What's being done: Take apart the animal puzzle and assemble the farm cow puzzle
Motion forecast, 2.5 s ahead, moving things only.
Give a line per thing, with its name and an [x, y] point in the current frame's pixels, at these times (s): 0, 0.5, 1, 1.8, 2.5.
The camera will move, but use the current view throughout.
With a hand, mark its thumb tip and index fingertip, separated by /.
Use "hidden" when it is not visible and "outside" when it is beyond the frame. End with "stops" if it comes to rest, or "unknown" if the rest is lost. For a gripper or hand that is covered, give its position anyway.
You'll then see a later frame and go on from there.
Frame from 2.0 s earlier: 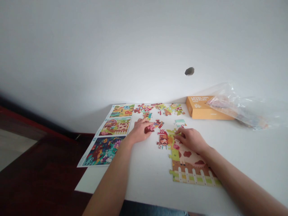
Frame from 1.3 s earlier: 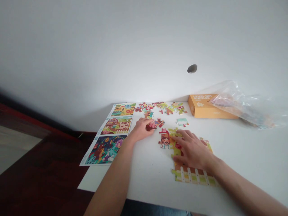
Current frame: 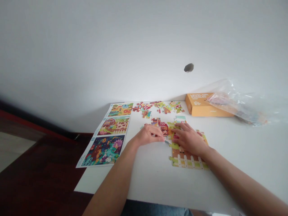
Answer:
pink pig puzzle piece: [165, 142] [161, 150] [160, 153] [164, 152] [164, 154]
left hand: [165, 141]/[165, 141] [161, 132]/[163, 133] [161, 134]/[164, 133] [160, 133]/[163, 134] [161, 135]/[162, 135]
right hand: [174, 139]/[171, 131] [169, 146]/[168, 138] [166, 158]/[165, 151] [175, 151]/[166, 150] [177, 152]/[167, 154]

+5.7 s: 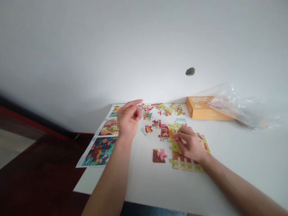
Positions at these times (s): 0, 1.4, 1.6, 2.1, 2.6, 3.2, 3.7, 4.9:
pale mint puzzle piece: [181, 121] [181, 121] [181, 121] [181, 121] [181, 121] [181, 121] [183, 120] [190, 120]
left hand: [139, 107]/[142, 103] [159, 122]/[156, 118] [158, 121]/[155, 117] [147, 116]/[144, 111] [154, 119]/[154, 113] [154, 120]/[151, 110] [156, 122]/[155, 117] [154, 123]/[155, 120]
right hand: [180, 140]/[174, 140] [178, 140]/[173, 141] [178, 139]/[173, 141] [177, 139]/[173, 142] [177, 139]/[173, 142] [178, 134]/[174, 131] [184, 130]/[182, 123] [182, 131]/[180, 128]

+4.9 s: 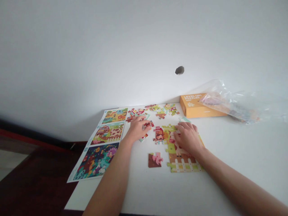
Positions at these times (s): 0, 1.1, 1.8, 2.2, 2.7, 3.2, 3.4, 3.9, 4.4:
red and purple barn puzzle piece: [149, 125] [150, 122] [159, 129] [152, 128] [153, 129] [152, 131] stops
left hand: [149, 126]/[149, 122] [146, 119]/[149, 120] [160, 131]/[160, 124] [152, 125]/[154, 122] [153, 127]/[156, 125] [155, 133]/[158, 130] stops
right hand: [176, 132]/[175, 128] [174, 131]/[173, 127] [167, 142]/[164, 130] [170, 144]/[167, 135] stops

